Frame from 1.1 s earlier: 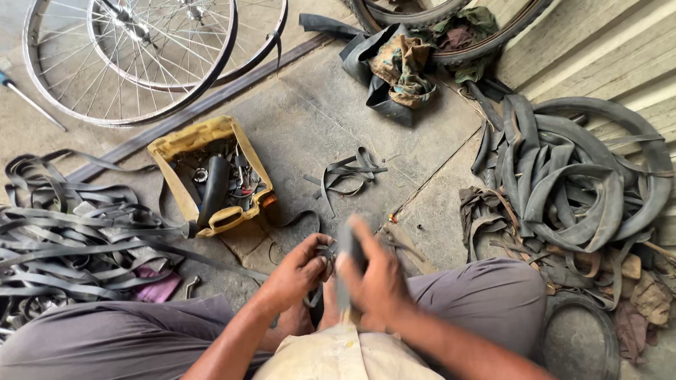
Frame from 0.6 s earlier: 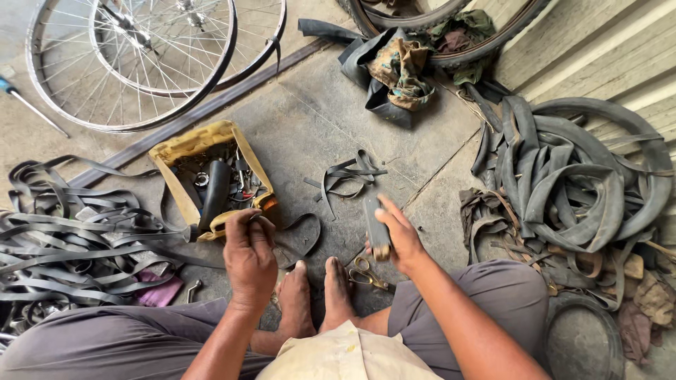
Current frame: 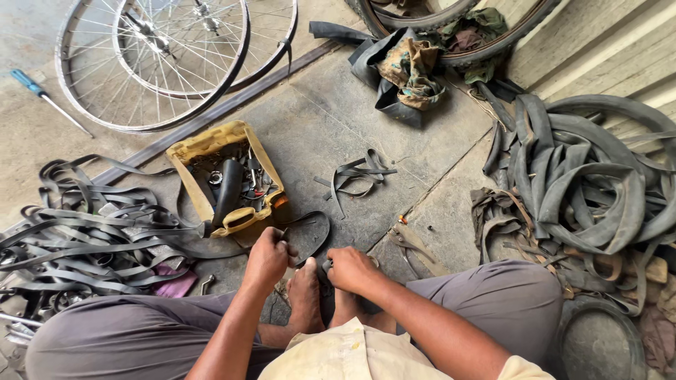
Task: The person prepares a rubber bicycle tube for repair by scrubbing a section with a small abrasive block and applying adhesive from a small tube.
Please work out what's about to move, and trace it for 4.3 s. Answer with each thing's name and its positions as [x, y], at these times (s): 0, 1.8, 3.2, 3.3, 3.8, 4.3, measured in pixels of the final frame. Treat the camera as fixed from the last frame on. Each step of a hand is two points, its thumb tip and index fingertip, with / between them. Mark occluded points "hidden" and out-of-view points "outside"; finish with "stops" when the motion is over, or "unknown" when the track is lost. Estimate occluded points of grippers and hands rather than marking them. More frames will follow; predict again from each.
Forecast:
small orange adhesive tube: [402, 220] hidden [401, 219] [401, 213] [313, 238] [311, 231]
narrow black rubber bicycle tube: [315, 234] [317, 221] [318, 222] [318, 222] [304, 217] [316, 219]
left hand: [283, 240]/[286, 237] [318, 247]/[322, 231] [314, 239]/[316, 247] [312, 237]/[315, 244] [302, 231]/[306, 234] [301, 229]/[304, 231]
right hand: [333, 269]/[332, 262] [359, 209]/[360, 197] [405, 219]/[400, 211] [399, 214]/[397, 208] [325, 237]/[319, 231] [389, 249]/[391, 244]

